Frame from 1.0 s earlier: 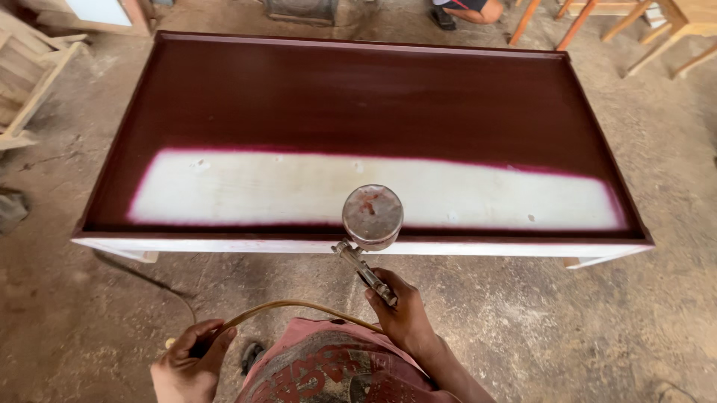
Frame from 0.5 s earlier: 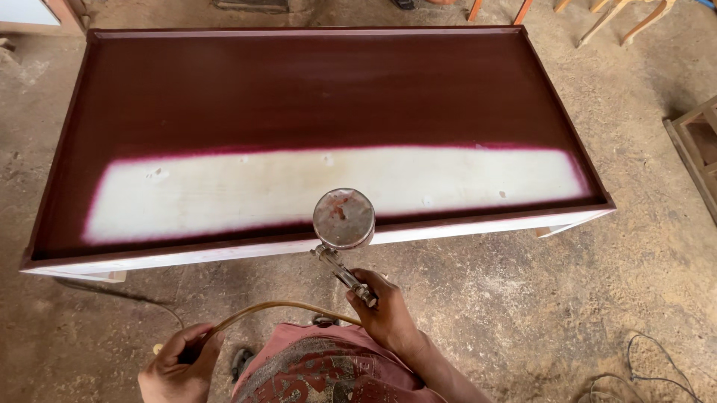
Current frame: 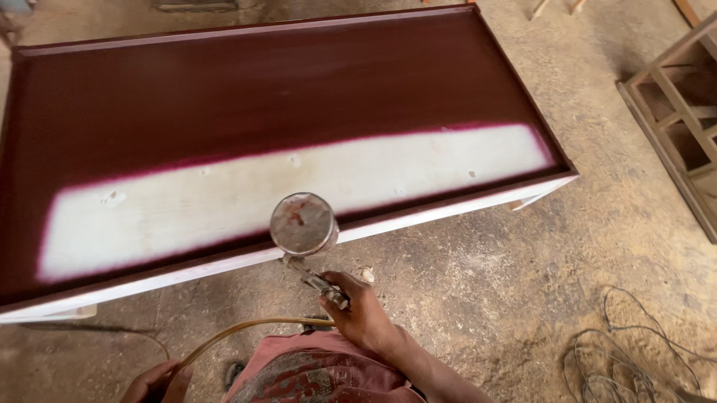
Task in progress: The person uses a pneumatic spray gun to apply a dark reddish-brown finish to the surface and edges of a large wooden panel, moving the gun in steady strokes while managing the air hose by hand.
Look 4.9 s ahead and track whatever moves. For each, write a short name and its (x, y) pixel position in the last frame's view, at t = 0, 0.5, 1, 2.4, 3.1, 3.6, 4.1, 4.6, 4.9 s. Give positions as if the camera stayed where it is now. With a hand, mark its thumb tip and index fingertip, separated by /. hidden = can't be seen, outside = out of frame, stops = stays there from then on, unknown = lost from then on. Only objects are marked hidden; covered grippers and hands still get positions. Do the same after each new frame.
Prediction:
metal spray gun with paint cup: (305, 247) (307, 244) (306, 242) (313, 225) (315, 226) (313, 229) stops
yellowish air hose: (244, 325) (238, 325) (237, 326) (199, 354) (202, 353) (199, 357) stops
right hand: (321, 298)/(321, 278) (323, 296)/(325, 272) (324, 295)/(324, 272) (323, 282)/(321, 274) (328, 285)/(325, 274) (324, 287)/(323, 276) stops

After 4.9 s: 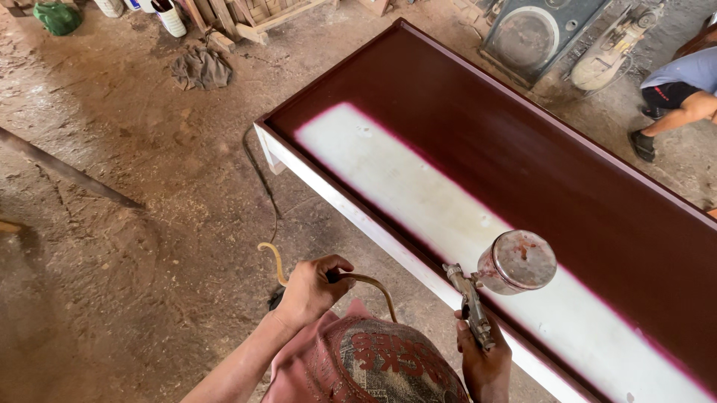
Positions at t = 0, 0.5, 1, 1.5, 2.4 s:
metal spray gun with paint cup: (493, 276) (484, 275) (524, 288) (526, 290) (534, 289)
right hand: (461, 326)/(461, 316) (454, 324)/(463, 312) (479, 329)/(478, 322) (480, 329)/(479, 320) (486, 329)/(486, 319)

